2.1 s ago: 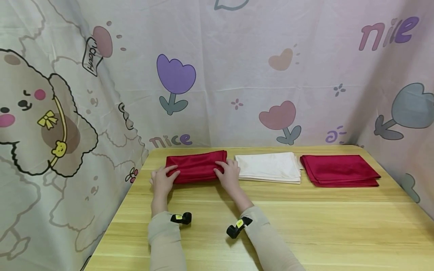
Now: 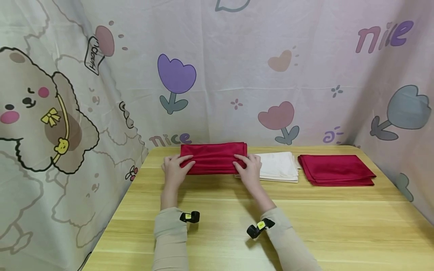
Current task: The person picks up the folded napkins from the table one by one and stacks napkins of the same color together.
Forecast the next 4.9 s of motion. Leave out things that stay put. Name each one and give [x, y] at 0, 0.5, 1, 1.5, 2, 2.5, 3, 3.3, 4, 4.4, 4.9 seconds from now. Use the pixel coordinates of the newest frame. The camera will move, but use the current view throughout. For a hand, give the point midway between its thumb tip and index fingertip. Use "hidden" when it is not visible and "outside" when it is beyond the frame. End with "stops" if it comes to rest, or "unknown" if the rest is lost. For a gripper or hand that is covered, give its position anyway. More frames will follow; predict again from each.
folded red napkin: [213, 158] [221, 158] [230, 158] [238, 159] [248, 161] [256, 164] [263, 165] [267, 165] [281, 166] [289, 167] [298, 167]
left hand: [189, 160] [196, 159] [204, 159] [212, 160] [221, 162] [229, 166] [235, 167] [240, 168] [253, 169] [262, 170] [270, 171]
right hand: [230, 159] [239, 159] [247, 159] [256, 161] [266, 163] [275, 166] [283, 168] [287, 169] [303, 170] [312, 170] [320, 170]

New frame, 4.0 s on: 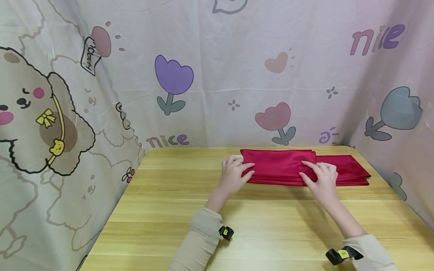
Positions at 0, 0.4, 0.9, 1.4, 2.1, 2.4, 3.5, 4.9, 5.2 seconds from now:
folded red napkin: [278, 166] [286, 167] [295, 167] [302, 167] [314, 165] [319, 164] [330, 161] [335, 164] [336, 165]
left hand: [251, 169] [259, 170] [267, 171] [275, 171] [288, 169] [291, 167] [305, 164] [315, 169] [316, 170]
right hand: [299, 170] [308, 170] [317, 170] [325, 171] [339, 168] [343, 166] [355, 161] [360, 159] [360, 161]

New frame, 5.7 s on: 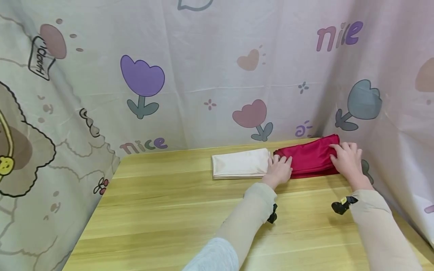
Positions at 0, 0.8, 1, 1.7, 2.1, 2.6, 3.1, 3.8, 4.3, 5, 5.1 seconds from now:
right hand: [331, 151] [329, 153] [329, 153] [328, 155] [326, 157] [325, 156] [324, 157] [323, 159] [325, 158] [330, 158] [330, 158]

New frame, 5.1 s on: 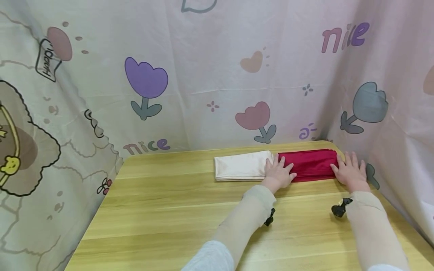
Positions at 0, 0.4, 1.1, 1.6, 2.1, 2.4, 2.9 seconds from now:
right hand: [335, 161] [332, 158] [327, 153] [322, 152] [314, 154] [309, 156] [301, 158]

